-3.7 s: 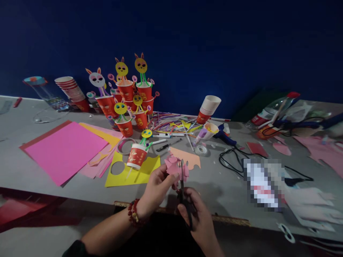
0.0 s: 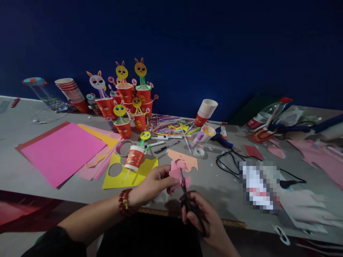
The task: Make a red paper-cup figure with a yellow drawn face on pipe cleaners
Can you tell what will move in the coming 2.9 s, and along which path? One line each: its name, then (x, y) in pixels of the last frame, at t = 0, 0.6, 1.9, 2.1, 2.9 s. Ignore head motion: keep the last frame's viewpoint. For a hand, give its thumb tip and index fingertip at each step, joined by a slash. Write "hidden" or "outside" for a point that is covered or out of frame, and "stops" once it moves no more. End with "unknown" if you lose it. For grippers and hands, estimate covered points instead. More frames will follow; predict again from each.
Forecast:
small pink paper piece with cutouts: (178, 175) (178, 175) (186, 178) (186, 178) (188, 180)
left hand: (183, 180)/(178, 182) (182, 180)/(178, 184) (182, 182)/(168, 184) stops

